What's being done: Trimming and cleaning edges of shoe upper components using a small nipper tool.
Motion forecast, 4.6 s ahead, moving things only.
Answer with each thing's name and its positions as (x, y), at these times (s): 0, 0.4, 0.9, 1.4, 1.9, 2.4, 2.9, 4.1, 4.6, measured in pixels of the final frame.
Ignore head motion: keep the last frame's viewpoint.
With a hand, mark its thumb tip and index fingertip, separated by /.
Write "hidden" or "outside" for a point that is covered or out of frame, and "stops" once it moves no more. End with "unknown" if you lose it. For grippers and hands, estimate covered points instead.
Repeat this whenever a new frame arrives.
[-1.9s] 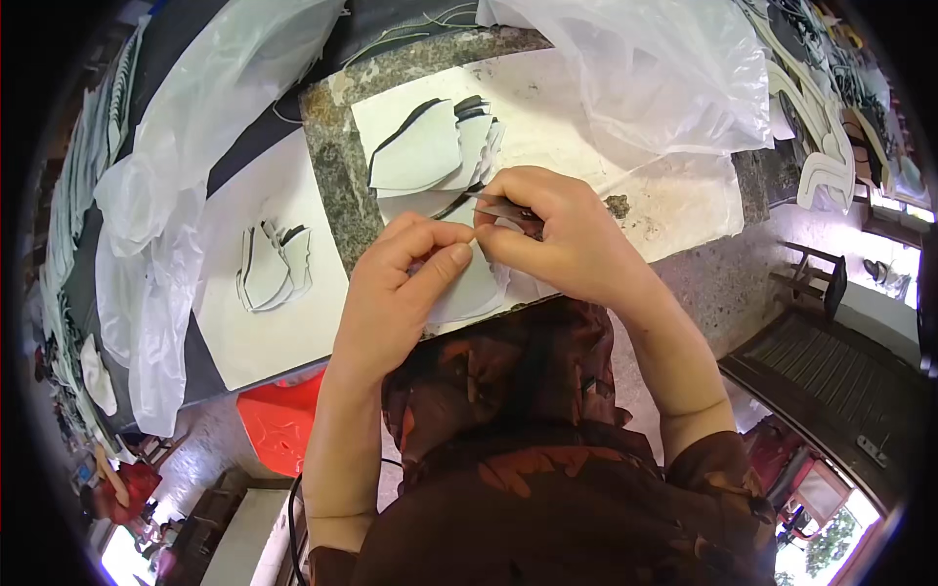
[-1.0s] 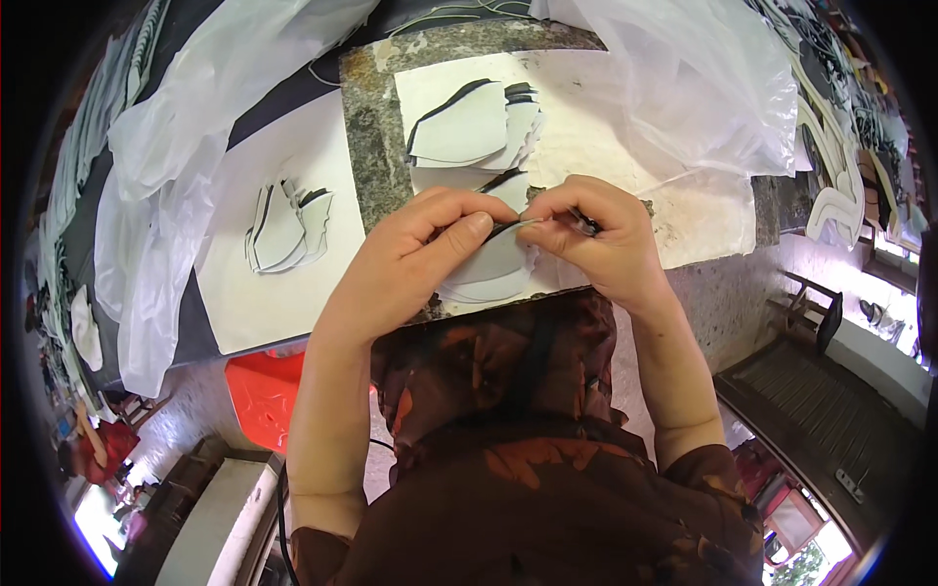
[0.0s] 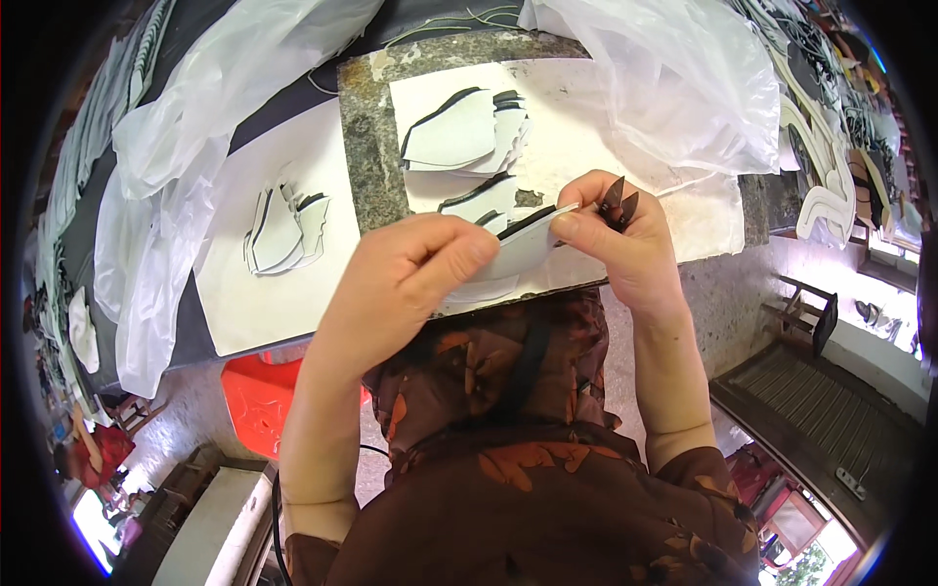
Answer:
small metal thread nipper: (617, 207) (594, 209) (569, 238) (539, 329) (554, 349) (564, 279) (480, 242) (490, 229) (493, 228)
grey shoe upper piece with black edge: (516, 252) (512, 270) (318, 255) (280, 248) stops
thin white reinforcing tape: (682, 188) (675, 190) (657, 195) (655, 210) (666, 223) (651, 222) (642, 207) (644, 204) (651, 200)
left hand: (475, 231)/(477, 239) (488, 278)/(484, 270) (291, 272)/(290, 249) (470, 285)/(483, 241) (496, 289)/(497, 285) (459, 320)/(449, 299) (457, 308)/(456, 280) (462, 300)/(460, 283) (462, 297)/(457, 278)
right hand: (551, 222)/(559, 214) (534, 225)/(540, 220) (533, 241)/(517, 239) (525, 314)/(499, 309) (539, 352)/(506, 338) (518, 295)/(521, 291) (461, 252)/(472, 248) (482, 238)/(494, 229) (483, 242)/(498, 227)

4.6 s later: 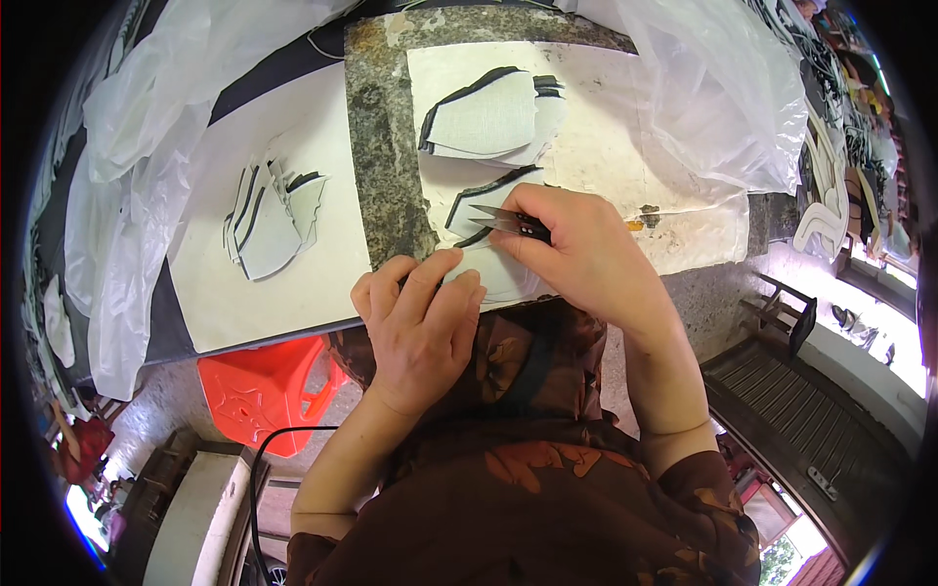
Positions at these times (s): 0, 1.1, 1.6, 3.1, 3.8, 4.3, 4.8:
small metal thread nipper: (513, 223) (527, 197) (530, 190) (584, 232) (576, 221) (553, 235) (540, 231)
grey shoe upper piece with black edge: (494, 271) (494, 271) (494, 271) (527, 313) (510, 305) (501, 304) (515, 305)
thin white reinforcing tape: (682, 212) (689, 204) (695, 203) (720, 228) (710, 223) (715, 210) (711, 207)
left hand: (473, 294)/(470, 275) (471, 292)/(480, 248) (467, 290)/(491, 241) (487, 294)/(487, 288) (514, 280)/(503, 276) (510, 262)/(518, 239) (526, 262)/(537, 230)
right hand: (503, 238)/(517, 222) (516, 211)/(532, 196) (521, 207)/(537, 190) (554, 262)/(556, 254) (553, 249)/(535, 236) (560, 245)/(534, 214) (566, 231)/(548, 244)

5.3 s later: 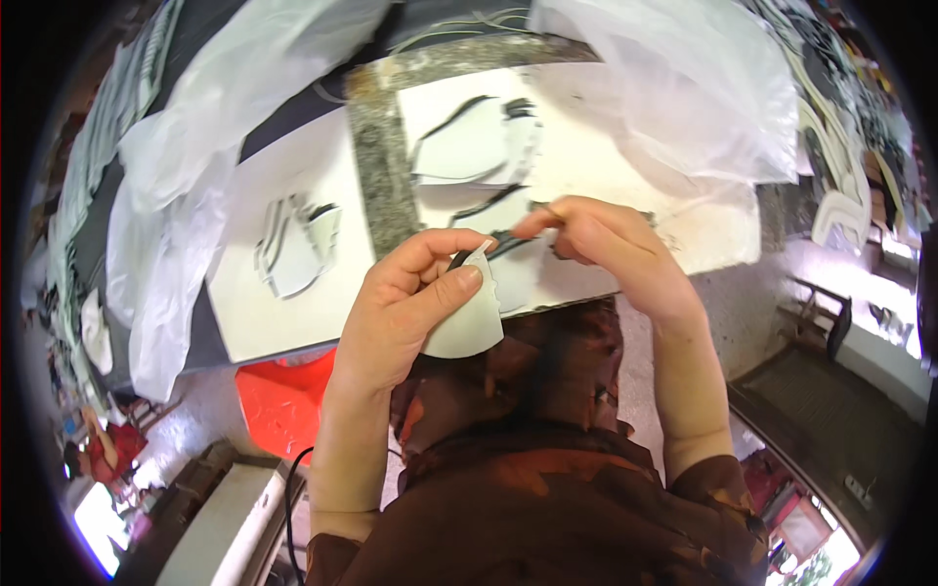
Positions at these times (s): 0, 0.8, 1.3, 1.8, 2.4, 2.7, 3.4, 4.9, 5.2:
small metal thread nipper: (513, 242) (518, 361) (539, 320) (512, 270) (506, 265) (503, 266) (521, 259) (546, 213) (551, 211)
grey shoe upper piece with black edge: (467, 314) (283, 250) stops
thin white reinforcing tape: (699, 212) (701, 225) (683, 243) (678, 212) (681, 214) (681, 215) (676, 217) (690, 214) (691, 213)
left hand: (470, 273)/(482, 243) (489, 301)/(499, 269) (490, 332)/(485, 331) (486, 325)/(486, 298) (481, 325)/(484, 298) (483, 317)/(483, 299) (486, 309)/(486, 278) (485, 315)/(508, 269) (487, 311)/(515, 262)
right hand: (561, 226)/(527, 236) (539, 356)/(502, 341) (523, 340)/(522, 319) (490, 283)/(502, 286) (498, 272)/(507, 266) (495, 276)/(505, 269) (521, 269)/(532, 257) (539, 224)/(554, 214) (543, 222)/(557, 212)

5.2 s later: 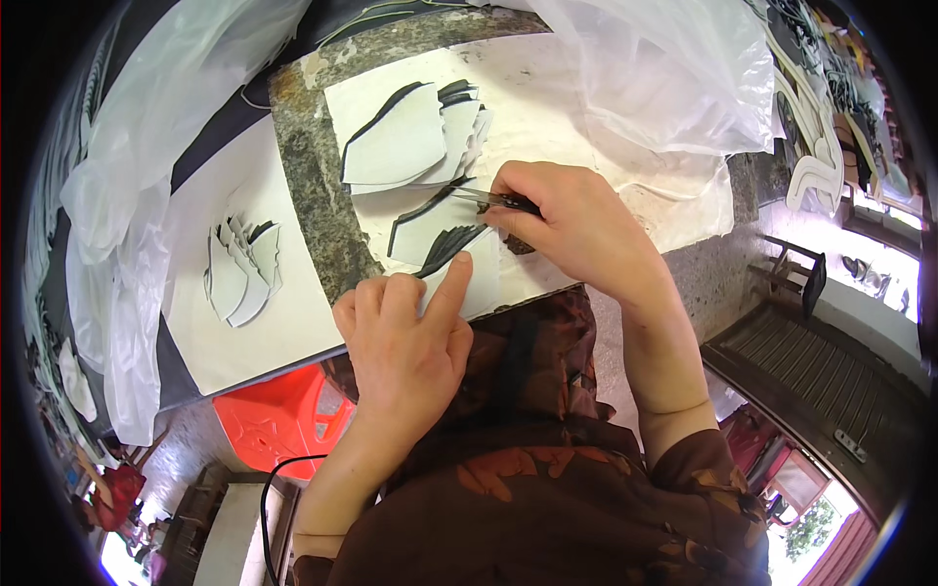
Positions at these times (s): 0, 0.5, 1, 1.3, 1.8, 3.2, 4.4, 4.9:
small metal thread nipper: (500, 201) (497, 218) (517, 224) (516, 223) (505, 232) (475, 242) (483, 359) (520, 317)
grey shoe upper piece with black edge: (481, 275) (481, 275) (481, 275) (466, 284) (471, 294) (461, 321) (219, 300) (219, 300)
thin white reinforcing tape: (657, 190) (657, 193) (663, 199) (665, 198) (668, 189) (489, 220) (638, 211) (652, 220)
left hand: (443, 315)/(465, 262) (439, 313)/(472, 254) (437, 312)/(431, 259) (435, 308)/(430, 270) (458, 287)/(448, 273) (462, 273)/(471, 242) (435, 309)/(449, 269) (452, 347)/(447, 331)
right hand: (492, 214)/(507, 201) (496, 229)/(506, 209) (498, 252)/(506, 221) (496, 254)/(507, 225) (479, 254)/(460, 234) (495, 239)/(484, 242) (495, 348)/(471, 336) (491, 344)/(474, 317)

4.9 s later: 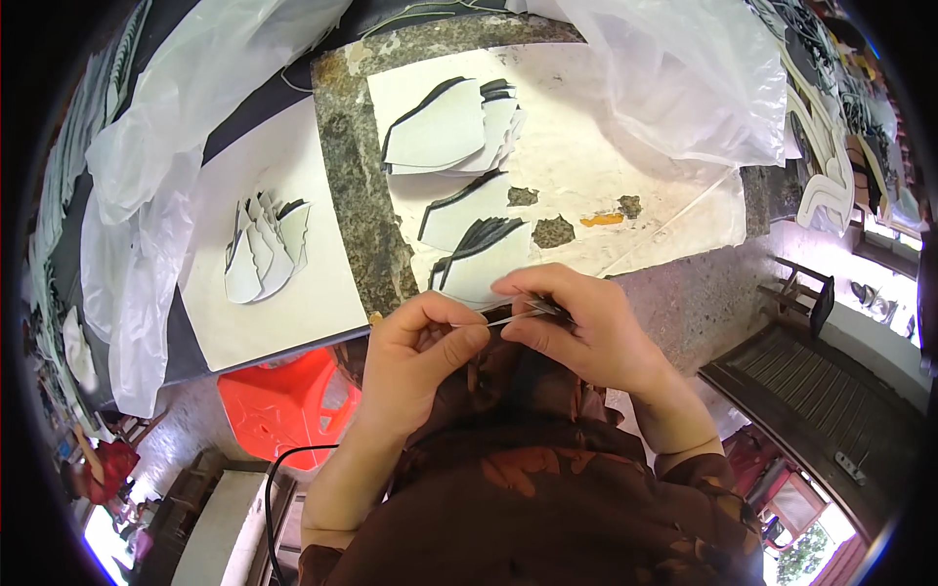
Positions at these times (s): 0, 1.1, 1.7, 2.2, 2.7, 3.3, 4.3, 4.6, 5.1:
small metal thread nipper: (542, 308) (495, 243) (495, 241) (516, 236) (509, 238) (525, 225) (537, 210) stops
thin white reinforcing tape: (670, 221) (665, 209) (662, 198) (655, 194) (656, 195) (664, 189) (679, 188) stops
left hand: (474, 333)/(470, 317) (466, 315)/(473, 288) (464, 312)/(469, 286) (467, 306)/(471, 276) (467, 304)/(470, 266) (466, 306)/(472, 264) (476, 309)/(500, 252) (475, 306)/(501, 250) (466, 304)/(493, 245)
right hand: (512, 333)/(497, 304) (482, 258)/(497, 256) (483, 257)/(498, 255) (502, 248)/(515, 249) (502, 247)/(516, 242) (520, 239)/(531, 234) (529, 223)/(541, 216) (526, 222)/(539, 214) (534, 222)/(547, 211)

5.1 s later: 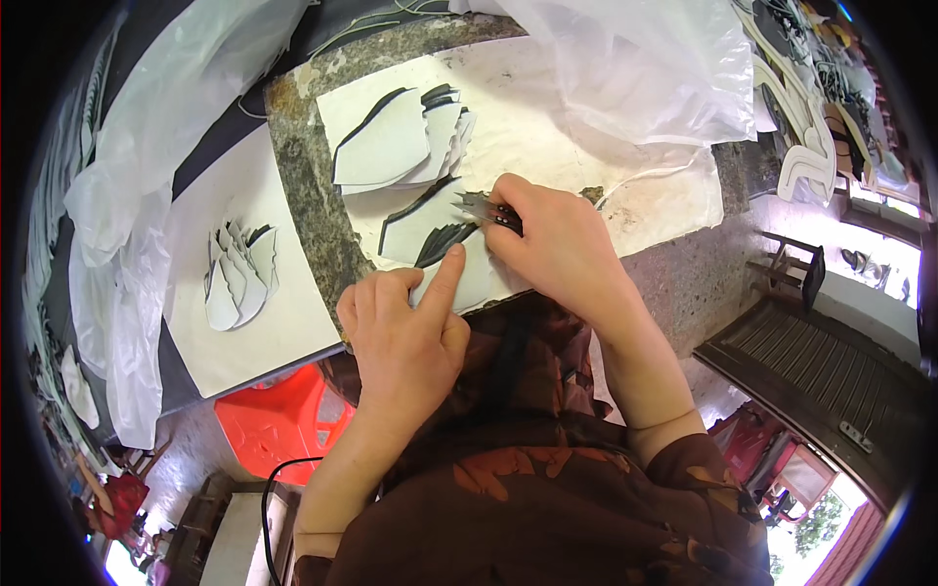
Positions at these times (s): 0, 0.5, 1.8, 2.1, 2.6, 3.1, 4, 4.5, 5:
small metal thread nipper: (492, 212) (519, 203) (524, 232) (515, 236) (507, 262) (521, 231) (530, 234) (529, 223) (478, 261)
grey shoe upper piece with black edge: (472, 277) (472, 277) (457, 301) (458, 293) (458, 294) (452, 306) (457, 306) (460, 302) (425, 331)
left hand: (436, 312)/(455, 251) (433, 308)/(421, 257) (461, 290)/(446, 284) (450, 281)/(437, 272) (442, 273)/(426, 272) (453, 287)/(439, 284) (473, 286)/(458, 272) (473, 288)/(468, 273) (446, 271)/(451, 276)
right hand: (496, 223)/(510, 211) (491, 232)/(499, 220) (497, 262)/(500, 249) (497, 256)/(505, 238) (495, 271)/(491, 248) (492, 252)/(498, 238) (501, 256)/(507, 252) (493, 255)/(497, 254) (509, 258)/(479, 233)

